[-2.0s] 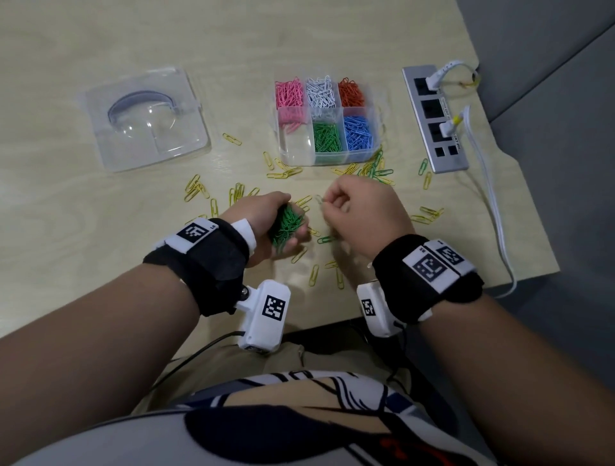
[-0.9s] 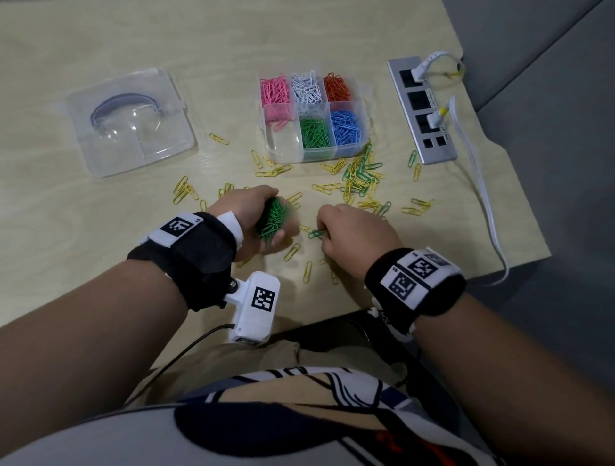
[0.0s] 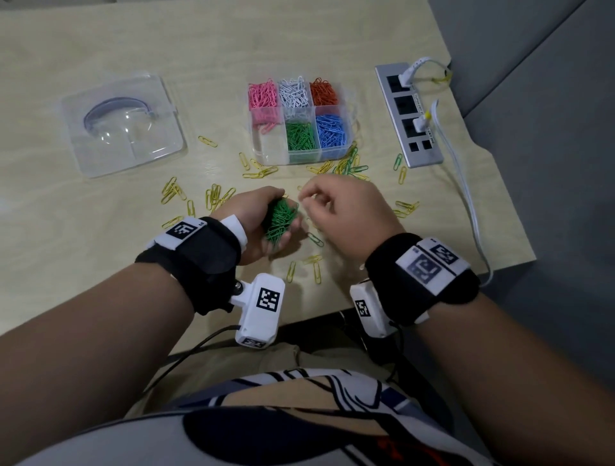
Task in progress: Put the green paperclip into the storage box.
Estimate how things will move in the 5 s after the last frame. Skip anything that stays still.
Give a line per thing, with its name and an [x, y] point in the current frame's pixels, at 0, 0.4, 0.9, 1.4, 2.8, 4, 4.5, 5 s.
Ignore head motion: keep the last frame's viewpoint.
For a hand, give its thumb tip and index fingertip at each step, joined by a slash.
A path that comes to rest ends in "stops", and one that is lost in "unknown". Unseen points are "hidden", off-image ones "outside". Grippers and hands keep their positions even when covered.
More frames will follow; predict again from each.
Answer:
bunch of green paperclips: [280, 220] [270, 217] [281, 218] [271, 210] [249, 211] [243, 220] [251, 214] [257, 213]
left hand: [282, 192]/[292, 205] [269, 188]/[280, 201] [285, 193]/[296, 206] [273, 184]/[281, 198] [251, 186]/[258, 196] [249, 196]/[257, 199] [250, 189]/[260, 198] [257, 188]/[268, 198]
right hand: [309, 195]/[302, 198] [317, 234]/[321, 235] [304, 189]/[298, 193] [317, 194]/[312, 178] [304, 180]/[304, 182] [234, 195]/[234, 191] [310, 193]/[314, 193] [278, 177]/[280, 186]

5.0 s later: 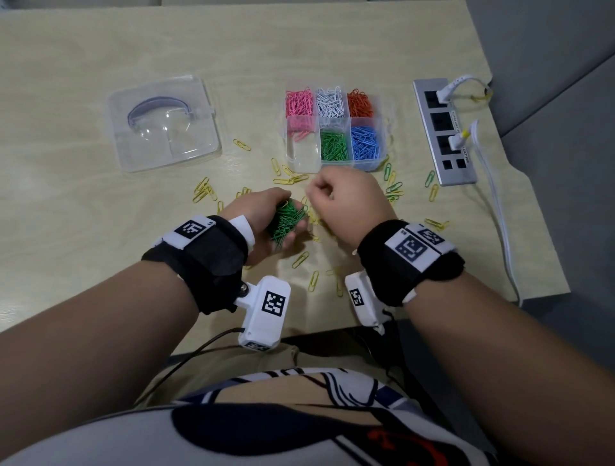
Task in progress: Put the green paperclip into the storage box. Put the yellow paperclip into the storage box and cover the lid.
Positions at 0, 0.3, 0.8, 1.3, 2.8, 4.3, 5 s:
clear compartment storage box: [332, 130] [332, 130] [332, 130] [332, 130] [332, 130] [332, 130] [331, 146]
bunch of green paperclips: [286, 220] [279, 222] [284, 220] [291, 209] [272, 181] hidden hidden
left hand: [289, 195]/[299, 206] [279, 196]/[289, 207] [284, 192]/[296, 204] [288, 178]/[306, 192] [271, 149]/[284, 164] [341, 131]/[352, 111] [332, 187]/[315, 132]
right hand: [311, 186]/[312, 195] [331, 208]/[340, 213] [331, 209]/[341, 213] [334, 176]/[329, 183] [355, 167]/[354, 158] [414, 166]/[400, 167] [402, 145]/[401, 151]

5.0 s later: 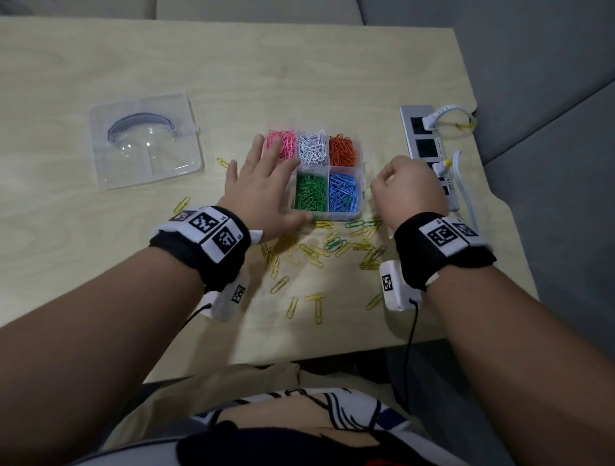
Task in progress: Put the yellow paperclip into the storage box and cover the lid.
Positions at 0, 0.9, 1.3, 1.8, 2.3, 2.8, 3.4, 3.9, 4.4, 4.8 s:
clear compartment storage box: [312, 174] [292, 168] [288, 166] [286, 166] [282, 165] [281, 166] [300, 166] [320, 162] stops
left hand: [313, 213]/[299, 156] [294, 205]/[278, 143] [293, 203]/[274, 143] [293, 204]/[274, 145] [292, 203]/[273, 145] [293, 204]/[272, 145] [308, 201]/[284, 148] [338, 198]/[330, 169] [344, 216]/[345, 213] [357, 229]/[351, 218]
right hand: [385, 173]/[385, 178] [371, 177]/[359, 176] [351, 185]/[347, 178] [352, 177]/[366, 181] [324, 184]/[313, 192] [325, 168]/[320, 173] [427, 213]/[407, 192] [395, 217]/[394, 207] [398, 213]/[393, 214] [391, 225]/[394, 224]

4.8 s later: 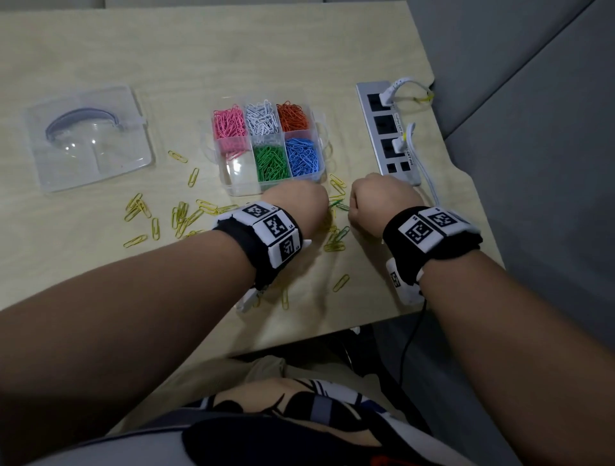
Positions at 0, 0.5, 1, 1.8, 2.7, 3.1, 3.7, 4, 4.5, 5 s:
left hand: [319, 211]/[313, 201] [268, 161]/[269, 159] [302, 217]/[289, 217] [269, 166]/[273, 169] [284, 204]/[277, 200] [269, 197]/[270, 198] [284, 205]/[276, 200] [270, 151]/[264, 154] [280, 179]/[282, 162] [253, 199]/[255, 191]
right hand: [352, 204]/[357, 204] [342, 168]/[333, 173] [344, 203]/[345, 199] [311, 156]/[307, 162] [366, 201]/[374, 206] [362, 198]/[367, 199] [307, 154]/[304, 153] [315, 136]/[305, 132] [343, 223]/[367, 237] [364, 207]/[362, 211]

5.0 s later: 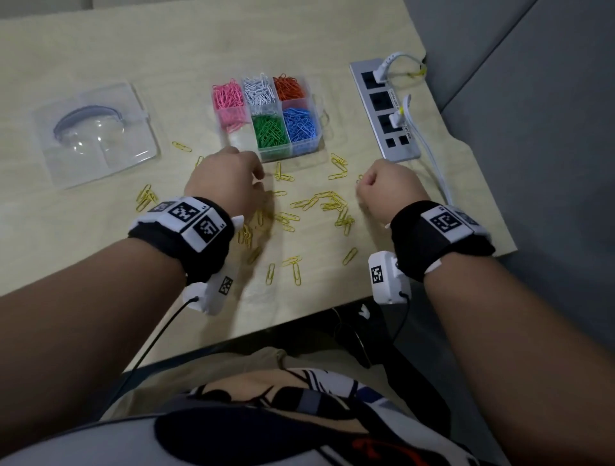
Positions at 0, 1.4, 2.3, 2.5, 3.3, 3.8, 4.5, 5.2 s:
pile of yellow paperclips: [293, 211] [293, 211] [293, 211] [293, 211] [253, 213] [251, 220] [244, 211] [240, 208]
left hand: [259, 181]/[260, 174] [152, 145]/[160, 137] [152, 171]/[152, 162] [144, 196]/[137, 192] [227, 262]/[203, 249] [228, 287]/[214, 287] [212, 165]/[227, 142] [213, 176]/[219, 157]
right hand: [367, 181]/[365, 185] [257, 162]/[268, 172] [371, 184]/[371, 159] [372, 201]/[376, 182] [310, 243]/[310, 228] [303, 285]/[303, 285] [272, 204]/[272, 195] [288, 189]/[285, 182]

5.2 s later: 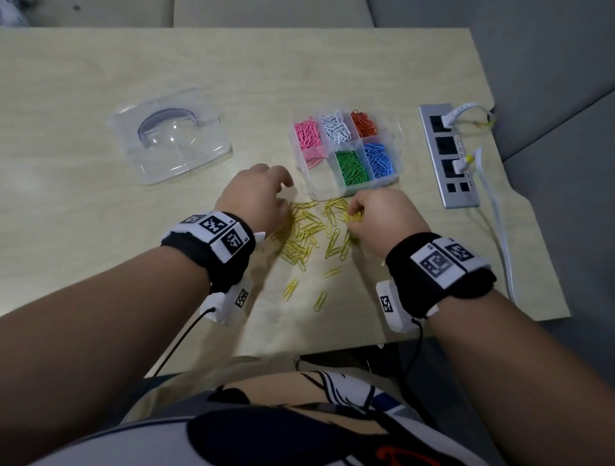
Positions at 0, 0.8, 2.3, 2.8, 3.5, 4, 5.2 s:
pile of yellow paperclips: [309, 233] [309, 233] [309, 233] [309, 233] [309, 233] [309, 233] [327, 227]
left hand: [281, 197]/[288, 180] [281, 202]/[306, 174] [286, 174]/[294, 166] [284, 177]/[294, 166] [283, 177]/[295, 169] [284, 177]/[293, 168] [309, 240]/[299, 204]
right hand: [350, 220]/[347, 212] [323, 162]/[303, 158] [344, 178]/[324, 163] [316, 173]/[298, 176] [321, 168]/[301, 140] [349, 167]/[339, 157] [398, 175]/[389, 168]

